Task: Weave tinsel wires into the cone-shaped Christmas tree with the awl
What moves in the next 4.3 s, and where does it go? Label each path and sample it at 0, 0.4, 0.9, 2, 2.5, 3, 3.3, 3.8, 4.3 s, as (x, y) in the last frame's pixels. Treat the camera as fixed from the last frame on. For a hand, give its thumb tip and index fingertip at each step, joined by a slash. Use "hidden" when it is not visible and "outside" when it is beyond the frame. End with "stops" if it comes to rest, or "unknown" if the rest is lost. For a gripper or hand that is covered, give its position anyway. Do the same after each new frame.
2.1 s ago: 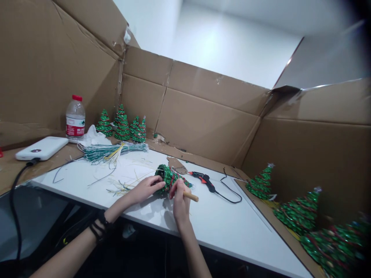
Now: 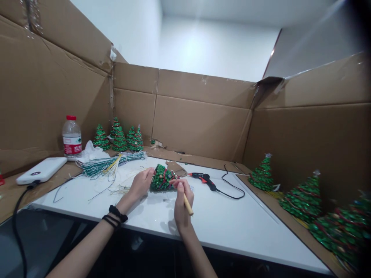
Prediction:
wooden-handled awl: (185, 198) (185, 197) (184, 197) (199, 206) (207, 219) (191, 197) (185, 189) (175, 189) (175, 190)
left hand: (153, 169)/(156, 177) (157, 170)/(158, 173) (156, 168)/(154, 171) (162, 204)/(160, 218) (162, 206)/(162, 221) (144, 189)/(136, 203) (151, 166)/(151, 169) (160, 169)/(163, 172) (160, 168)/(162, 172)
right hand: (181, 182)/(172, 185) (180, 182)/(173, 185) (180, 181)/(179, 179) (196, 189)/(186, 215) (206, 196)/(188, 228) unknown

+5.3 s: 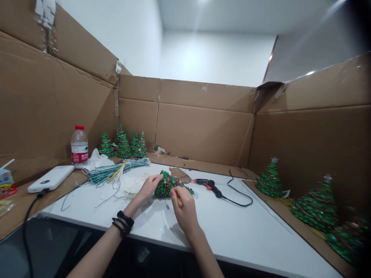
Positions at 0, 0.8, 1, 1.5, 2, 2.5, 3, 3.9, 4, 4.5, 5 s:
wooden-handled awl: (177, 198) (172, 200) (177, 200) (178, 200) (178, 200) (178, 199) (179, 198) (180, 181) (177, 181) (179, 184) (177, 186)
right hand: (173, 190)/(170, 198) (168, 194)/(167, 203) (173, 192)/(171, 201) (174, 192)/(174, 202) (175, 192)/(174, 202) (175, 191)/(172, 200) (175, 190)/(172, 197) (180, 192)/(172, 186) (180, 191)/(173, 185) (179, 190)/(176, 185) (178, 188)/(176, 186)

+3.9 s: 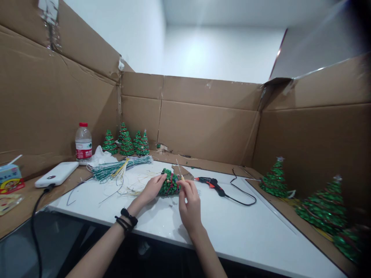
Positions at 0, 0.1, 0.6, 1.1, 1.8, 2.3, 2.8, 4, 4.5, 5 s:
wooden-handled awl: (183, 179) (180, 178) (182, 182) (180, 184) (179, 183) (179, 183) (177, 184) (172, 195) (168, 197) (167, 200)
right hand: (183, 189)/(176, 184) (183, 189)/(176, 183) (182, 188)/(179, 183) (181, 186)/(179, 184) (181, 185)/(179, 184) (181, 186)/(177, 181) (179, 187)/(175, 182) (169, 196)/(170, 205) (165, 198)/(165, 206) (163, 201)/(165, 208)

